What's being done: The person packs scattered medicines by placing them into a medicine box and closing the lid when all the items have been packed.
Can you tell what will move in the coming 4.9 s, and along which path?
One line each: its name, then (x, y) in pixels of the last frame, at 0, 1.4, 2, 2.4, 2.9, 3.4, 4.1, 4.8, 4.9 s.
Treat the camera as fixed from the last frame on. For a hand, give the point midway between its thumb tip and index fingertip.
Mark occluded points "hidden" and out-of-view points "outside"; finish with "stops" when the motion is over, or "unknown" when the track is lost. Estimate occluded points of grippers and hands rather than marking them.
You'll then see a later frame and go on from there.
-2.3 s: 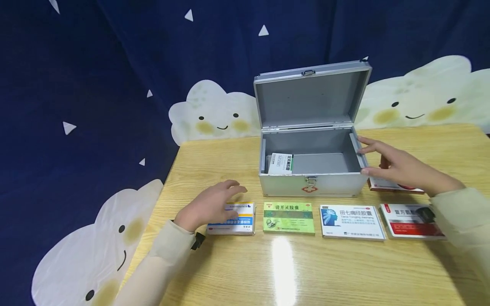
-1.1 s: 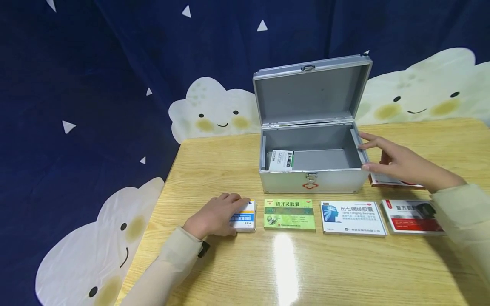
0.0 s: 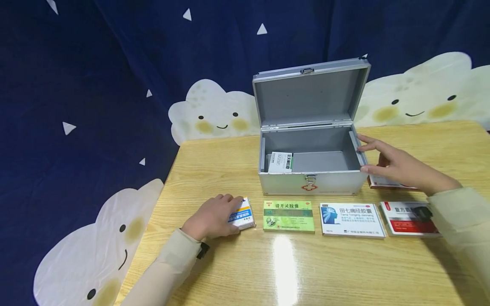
white, blue and orange medicine carton: (231, 217) (225, 208) (222, 197) (221, 197) (219, 198) (220, 191) (233, 170) (247, 154) (249, 151)
left hand: (244, 213) (235, 205) (232, 187) (231, 184) (232, 186) (232, 176) (243, 157) (257, 141) (260, 138)

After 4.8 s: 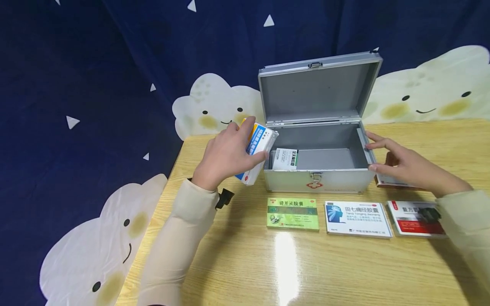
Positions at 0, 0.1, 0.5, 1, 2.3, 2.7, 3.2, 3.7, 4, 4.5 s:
white, blue and orange medicine carton: (252, 151) (254, 148) (257, 146) (268, 138) (288, 134) (289, 139) (292, 142) (294, 146) (291, 147) (290, 151)
left hand: (262, 137) (265, 135) (268, 130) (277, 121) (297, 118) (297, 124) (300, 130) (306, 140) (303, 140) (299, 144)

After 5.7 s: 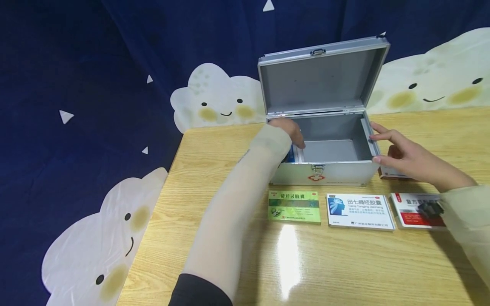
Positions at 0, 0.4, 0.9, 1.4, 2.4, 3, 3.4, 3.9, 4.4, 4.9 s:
left hand: (299, 141) (299, 144) (298, 146) (295, 144) (303, 124) (282, 131) (273, 141) (268, 146) (272, 148) (273, 147)
right hand: (372, 148) (373, 148) (371, 148) (372, 148) (372, 147) (373, 148) (372, 149) (380, 139) (385, 140) (388, 142)

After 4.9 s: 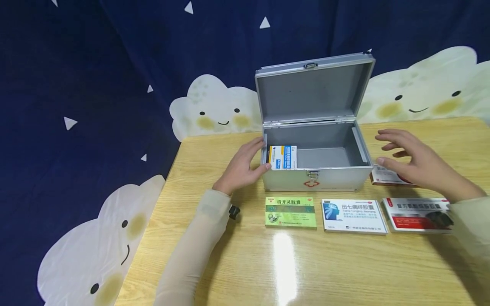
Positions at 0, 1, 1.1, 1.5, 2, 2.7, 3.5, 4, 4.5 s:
right hand: (377, 148) (393, 161) (395, 165) (394, 180) (372, 198) (326, 209) (303, 212) (301, 213) (297, 215)

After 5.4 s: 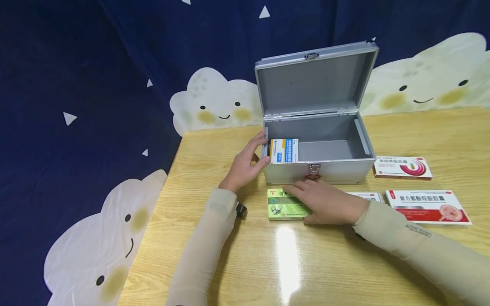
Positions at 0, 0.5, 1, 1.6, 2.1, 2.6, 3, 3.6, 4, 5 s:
green medicine carton: (294, 204) (302, 201) (312, 202) (323, 182) (330, 166) (333, 156) (336, 148) (339, 137) (338, 132) (326, 125)
right hand: (295, 204) (305, 203) (314, 202) (326, 182) (333, 169) (336, 162) (340, 155) (343, 135) (342, 131) (329, 124)

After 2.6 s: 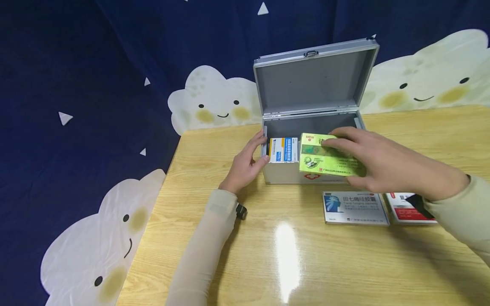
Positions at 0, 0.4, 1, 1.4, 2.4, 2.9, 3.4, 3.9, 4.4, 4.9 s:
green medicine carton: (332, 156) (336, 147) (338, 136) (338, 131) (325, 123) (325, 128) (321, 131) (326, 132) (326, 136) (325, 138)
right hand: (335, 161) (340, 154) (343, 134) (342, 130) (328, 123) (326, 129) (323, 132) (328, 132) (329, 136) (327, 139)

